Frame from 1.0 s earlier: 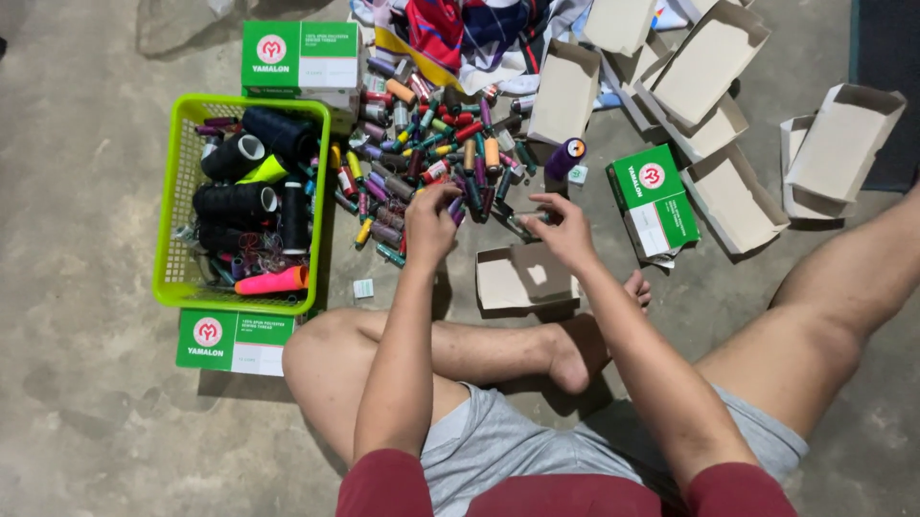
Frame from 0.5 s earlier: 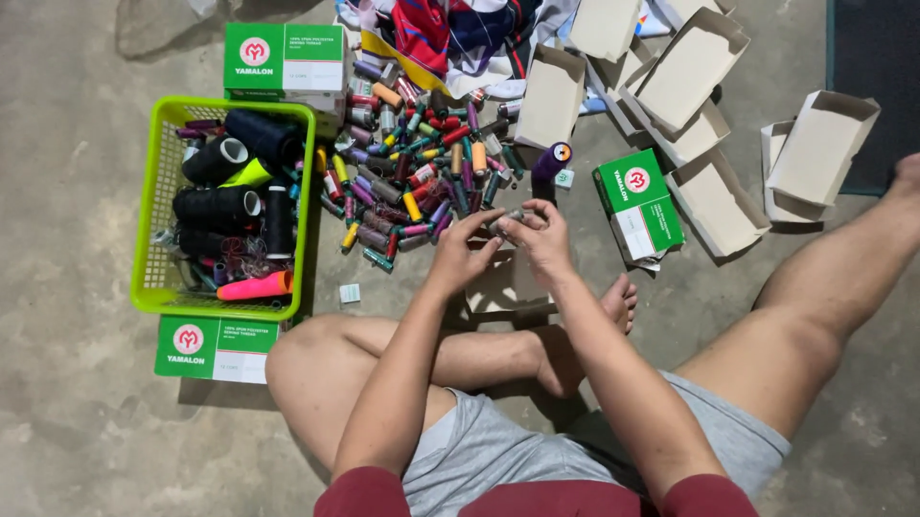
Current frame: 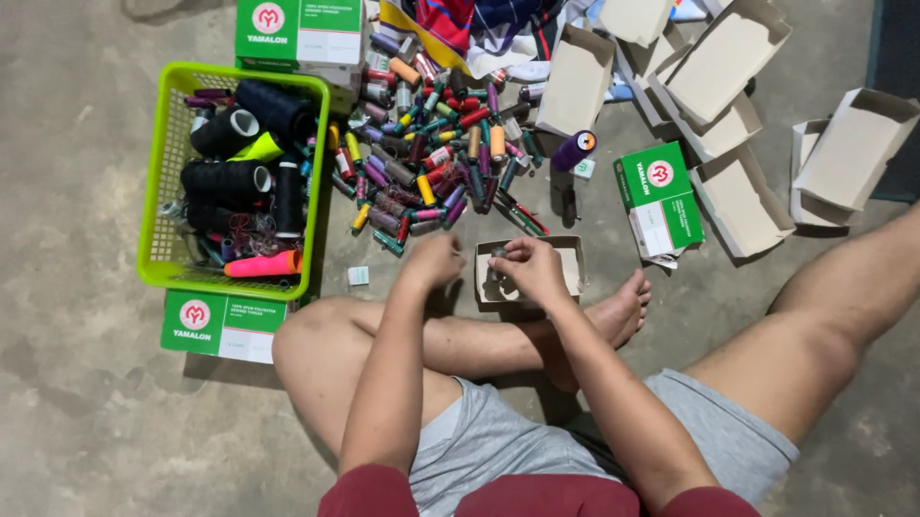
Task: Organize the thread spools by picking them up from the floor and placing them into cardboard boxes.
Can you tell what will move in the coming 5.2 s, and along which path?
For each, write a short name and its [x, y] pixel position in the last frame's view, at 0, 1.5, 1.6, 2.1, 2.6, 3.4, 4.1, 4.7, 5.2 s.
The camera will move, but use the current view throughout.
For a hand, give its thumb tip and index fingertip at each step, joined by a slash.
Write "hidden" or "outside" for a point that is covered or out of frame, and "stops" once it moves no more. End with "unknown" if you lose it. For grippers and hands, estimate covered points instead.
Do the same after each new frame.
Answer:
grey thread spool: hidden [472, 199] [489, 217] [511, 233] [550, 215] [543, 237] [544, 225] [530, 222] [495, 199]
left hand: [464, 263]/[463, 255] [485, 219]/[439, 175] [504, 238]/[467, 189] [520, 245]/[512, 210] [436, 208]/[408, 175] [537, 238]/[538, 233] [507, 219]/[509, 204] [514, 221]/[516, 210] [482, 201]/[478, 192]
right hand: [490, 265]/[504, 252] [556, 271]/[553, 262] [552, 262]/[545, 245] [518, 244]/[519, 225] [554, 227]/[566, 205] [543, 244]/[550, 224] [557, 234]/[564, 218] [546, 229]/[556, 206] [522, 228]/[538, 210]

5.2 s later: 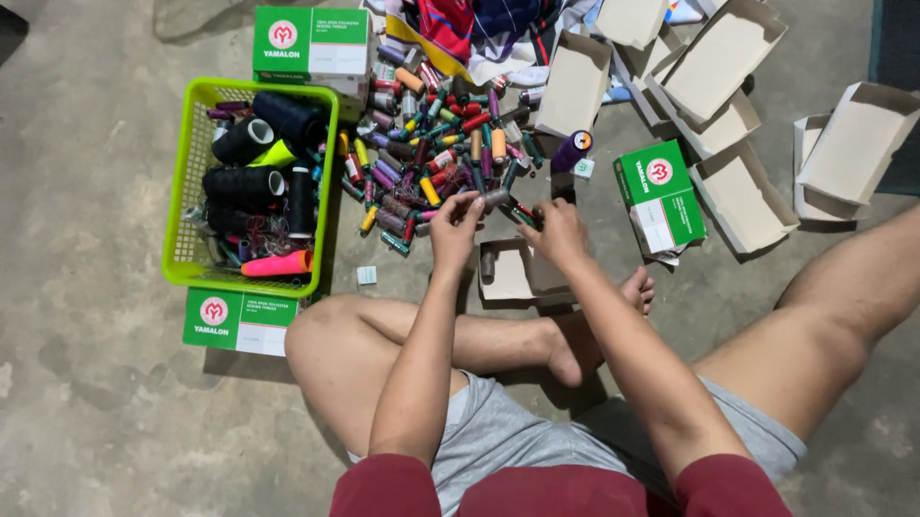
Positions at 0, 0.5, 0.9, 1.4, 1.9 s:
grey thread spool: [493, 198] [496, 201] [503, 209] [522, 245] [503, 261]
red and black thread snips: [522, 214] [552, 196] [543, 205] [553, 206] [553, 206]
left hand: [480, 199]/[477, 192] [480, 200]/[479, 196] [487, 205]/[488, 204] [513, 220]/[509, 217] [495, 255]/[480, 241]
right hand: [521, 227]/[537, 210] [561, 206]/[558, 196] [561, 209]/[565, 194] [526, 259]/[534, 243] [502, 276]/[509, 264]

